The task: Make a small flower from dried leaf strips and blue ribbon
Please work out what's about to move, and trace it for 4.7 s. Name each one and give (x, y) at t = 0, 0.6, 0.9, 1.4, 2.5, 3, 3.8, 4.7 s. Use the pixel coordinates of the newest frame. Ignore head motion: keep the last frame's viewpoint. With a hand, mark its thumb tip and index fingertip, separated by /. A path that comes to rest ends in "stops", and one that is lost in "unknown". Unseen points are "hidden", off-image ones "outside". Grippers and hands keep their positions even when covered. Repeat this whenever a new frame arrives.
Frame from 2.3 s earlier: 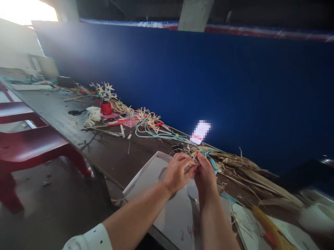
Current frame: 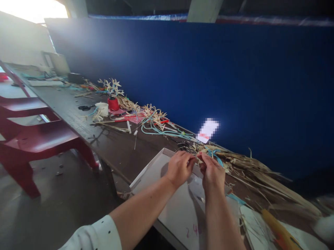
small dried leaf strip piece: (197, 158) (197, 158) (196, 158) (196, 157) (178, 150) (173, 145) (175, 147) (193, 154)
left hand: (195, 159)/(195, 159) (195, 159)/(195, 159) (194, 159)/(194, 160) (194, 159)/(194, 160) (172, 138)/(170, 141) (171, 143)/(172, 145) (173, 145)/(174, 147) (184, 152)/(185, 154)
right hand: (203, 153)/(201, 152) (201, 153)/(200, 153) (202, 152)/(199, 153) (203, 152)/(199, 153) (188, 159)/(186, 154) (196, 158)/(194, 154) (184, 157)/(184, 158) (210, 151)/(209, 153)

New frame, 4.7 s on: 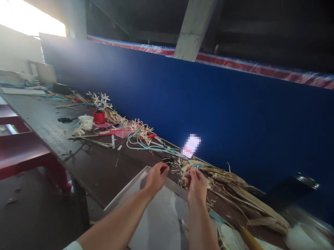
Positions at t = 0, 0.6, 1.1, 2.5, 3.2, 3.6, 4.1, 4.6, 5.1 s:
small dried leaf strip piece: (175, 170) (184, 163) (187, 167) (187, 171) (189, 172) (187, 172) (185, 168) (188, 171) (188, 171)
left hand: (167, 168)/(168, 170) (181, 158)/(181, 159) (184, 166)/(184, 167) (187, 169)/(186, 171) (189, 171)/(187, 174) (186, 168)/(184, 171) (180, 163)/(181, 164) (187, 170)/(188, 170) (186, 170)/(188, 170)

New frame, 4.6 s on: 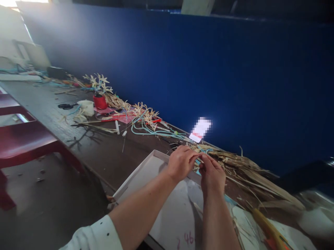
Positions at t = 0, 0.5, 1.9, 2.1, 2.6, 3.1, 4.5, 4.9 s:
left hand: (199, 156)/(199, 156) (198, 156)/(200, 155) (200, 159)/(199, 156) (199, 158)/(198, 158) (201, 156)/(197, 161) (199, 155)/(198, 159) (197, 159)/(198, 161) (203, 160)/(200, 163)
right hand: (202, 155)/(203, 153) (203, 155)/(203, 153) (207, 154)/(207, 154) (208, 154)/(207, 153) (209, 155)/(209, 154) (209, 156)/(209, 155) (210, 154)/(211, 154) (205, 154)/(206, 154)

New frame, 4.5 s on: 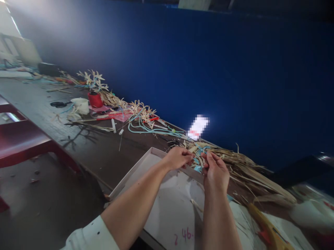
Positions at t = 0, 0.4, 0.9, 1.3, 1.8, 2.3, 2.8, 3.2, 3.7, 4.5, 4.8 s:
left hand: (194, 156)/(195, 158) (201, 157)/(197, 161) (198, 156)/(192, 161) (195, 156)/(191, 160) (197, 157)/(191, 162) (197, 157)/(195, 162) (194, 154)/(195, 150) (194, 155)/(192, 156) (193, 157)/(193, 158) stops
right hand: (207, 152)/(208, 152) (202, 151)/(203, 151) (199, 152)/(199, 152) (200, 152)/(198, 151) (200, 152)/(198, 154) stops

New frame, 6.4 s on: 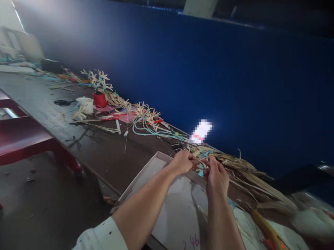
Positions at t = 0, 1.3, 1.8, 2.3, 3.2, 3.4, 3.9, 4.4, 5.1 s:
small dried leaf strip piece: (200, 161) (198, 166) (198, 157) (192, 150) (189, 147) stops
yellow hot glue gun: (270, 232) (272, 237) (248, 195) (225, 155) (214, 159) stops
left hand: (200, 162)/(198, 165) (198, 164)/(197, 168) (199, 161)/(199, 166) (194, 150)/(193, 152) (189, 148)/(191, 150) stops
right hand: (212, 157)/(208, 157) (265, 240)/outside unknown

